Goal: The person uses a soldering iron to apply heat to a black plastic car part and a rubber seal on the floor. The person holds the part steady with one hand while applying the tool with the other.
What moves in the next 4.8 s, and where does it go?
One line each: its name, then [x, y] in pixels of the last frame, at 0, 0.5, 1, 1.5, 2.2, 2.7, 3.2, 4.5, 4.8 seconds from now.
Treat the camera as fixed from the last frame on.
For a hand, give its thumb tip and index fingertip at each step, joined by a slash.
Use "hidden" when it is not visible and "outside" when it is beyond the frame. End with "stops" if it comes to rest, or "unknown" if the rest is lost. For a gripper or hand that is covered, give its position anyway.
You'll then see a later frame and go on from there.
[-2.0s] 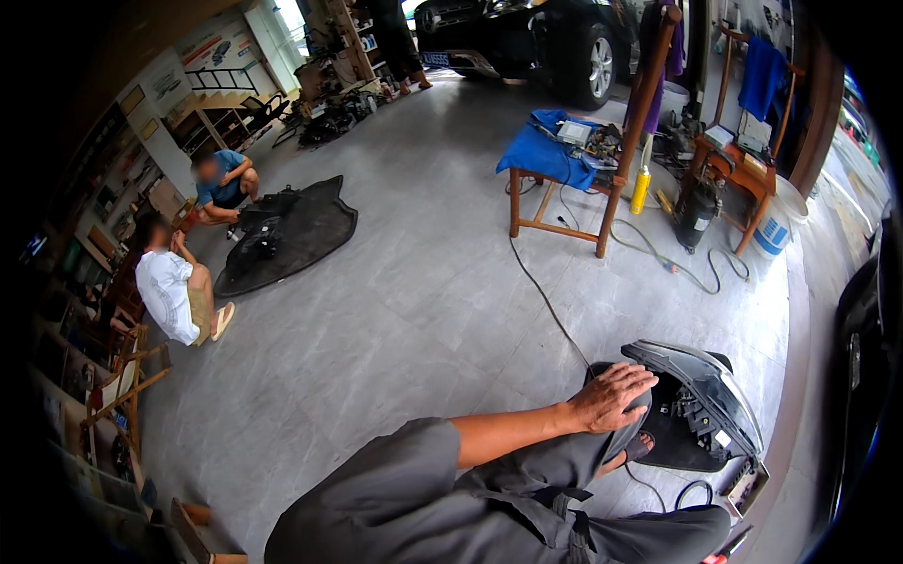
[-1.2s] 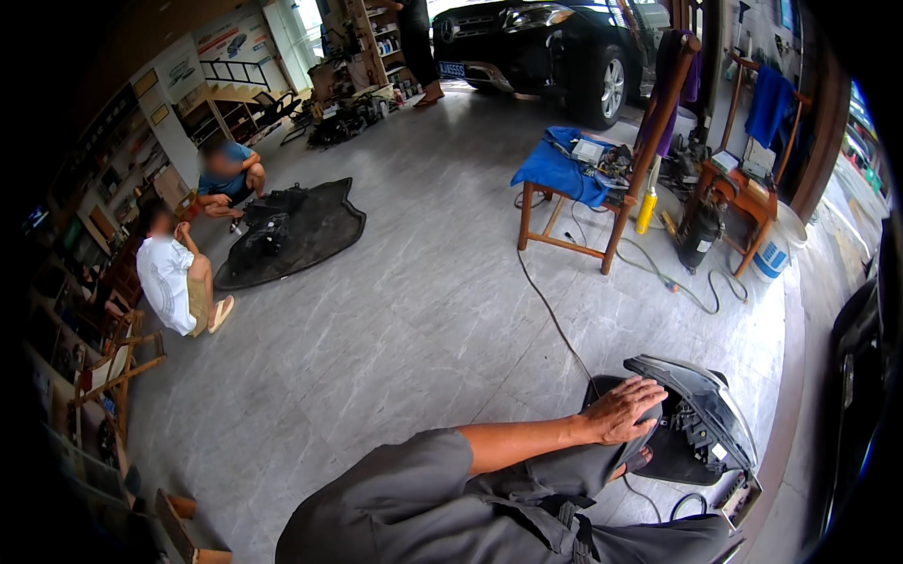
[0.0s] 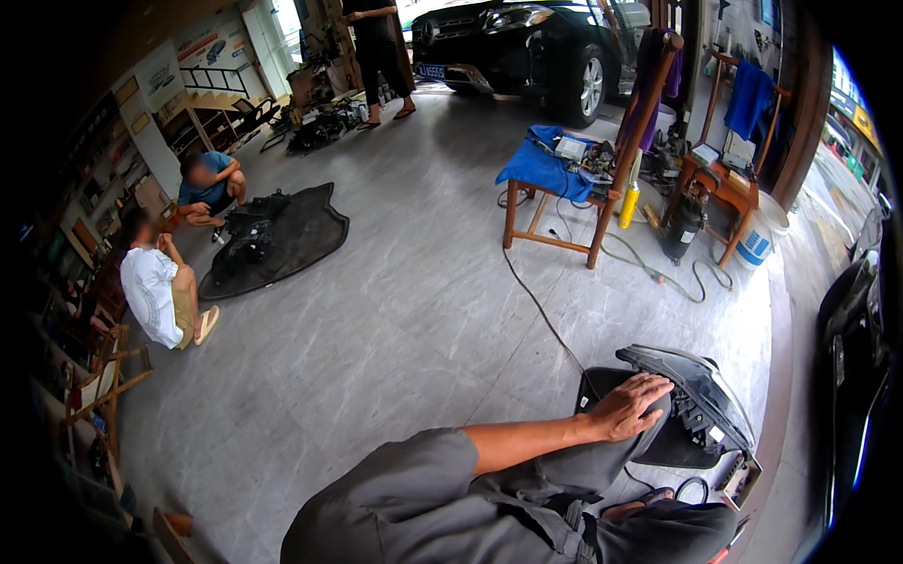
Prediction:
left hand: [656, 413]/[669, 383] [662, 418]/[676, 388] [666, 433]/[685, 406] [678, 489]/[688, 475] [663, 499]/[677, 490] stops
right hand: [673, 494]/[659, 506] [660, 499]/[646, 510] [678, 513]/[663, 521] [704, 527]/[693, 536] [695, 522]/[699, 520] stops

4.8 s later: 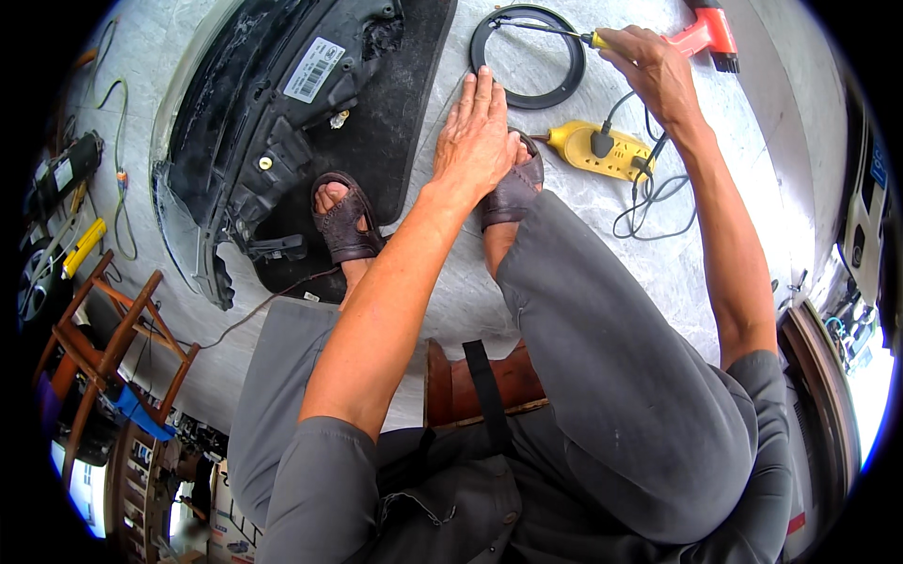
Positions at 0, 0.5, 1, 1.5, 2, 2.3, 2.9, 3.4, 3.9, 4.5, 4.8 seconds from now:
yellow-handled soldering iron: [594, 39] [600, 40] [605, 51] [596, 48] [584, 30] [597, 23] [598, 42] [595, 50] [595, 50] [594, 50] [603, 63]
right hand: [607, 53]/[601, 33] [617, 53]/[607, 34] [624, 59]/[613, 42] [620, 56]/[605, 40] [606, 41]/[601, 34] [619, 35]/[611, 30] [614, 55]/[608, 38] [605, 58]/[607, 48] [604, 59]/[607, 51] [603, 59]/[607, 51] [612, 70]/[615, 60]

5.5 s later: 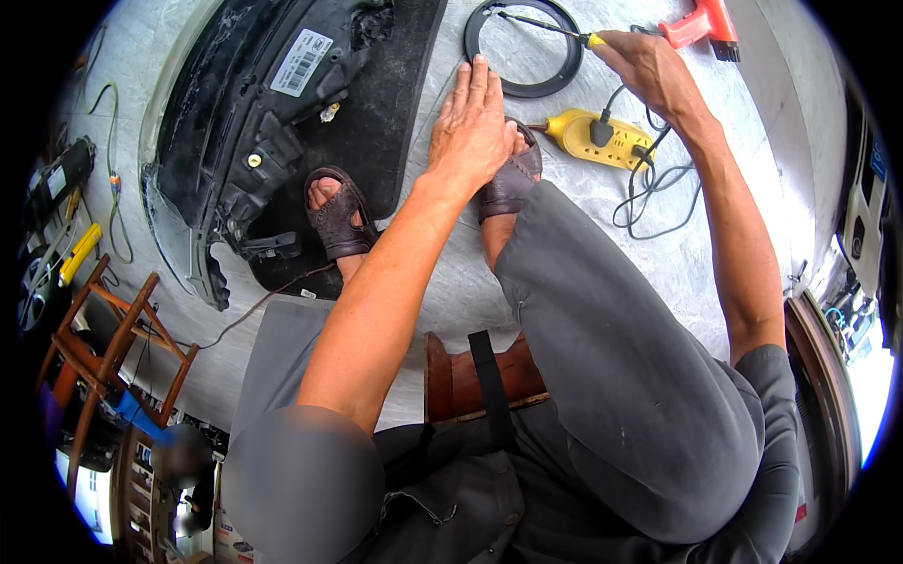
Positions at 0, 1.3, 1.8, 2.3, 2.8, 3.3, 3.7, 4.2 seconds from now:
yellow-handled soldering iron: [590, 39] [521, 86] [505, 87] [488, 97] [465, 113] [467, 126] [466, 112] [470, 118]
left hand: [511, 122]/[491, 72] [370, 211]/[317, 183] [373, 203]/[315, 179] [372, 203]/[314, 179] unknown
right hand: [600, 46]/[606, 45] [531, 102]/[530, 79] [513, 103]/[514, 82] [492, 113]/[487, 100] [472, 124]/[458, 122] [475, 136]/[459, 132] [471, 124]/[460, 119] [474, 133]/[464, 121]

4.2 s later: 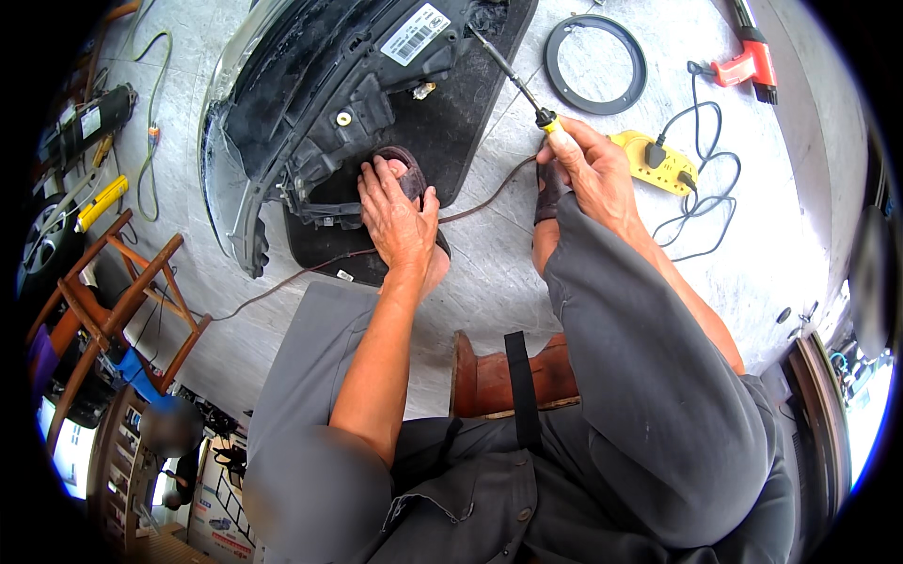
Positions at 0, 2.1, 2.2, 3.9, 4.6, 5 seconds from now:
right hand: [553, 136]/[541, 124] [551, 134]/[542, 132] [551, 134]/[539, 133] [540, 146]/[528, 147] stops

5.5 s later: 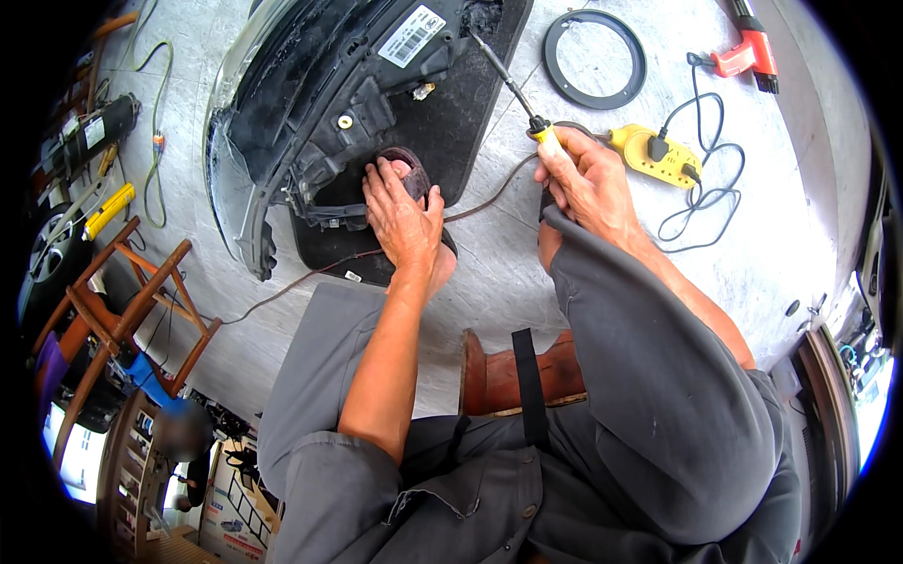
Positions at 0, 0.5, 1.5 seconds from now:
right hand: [544, 149]/[532, 149] [543, 138]/[538, 127] [548, 138]/[537, 131]

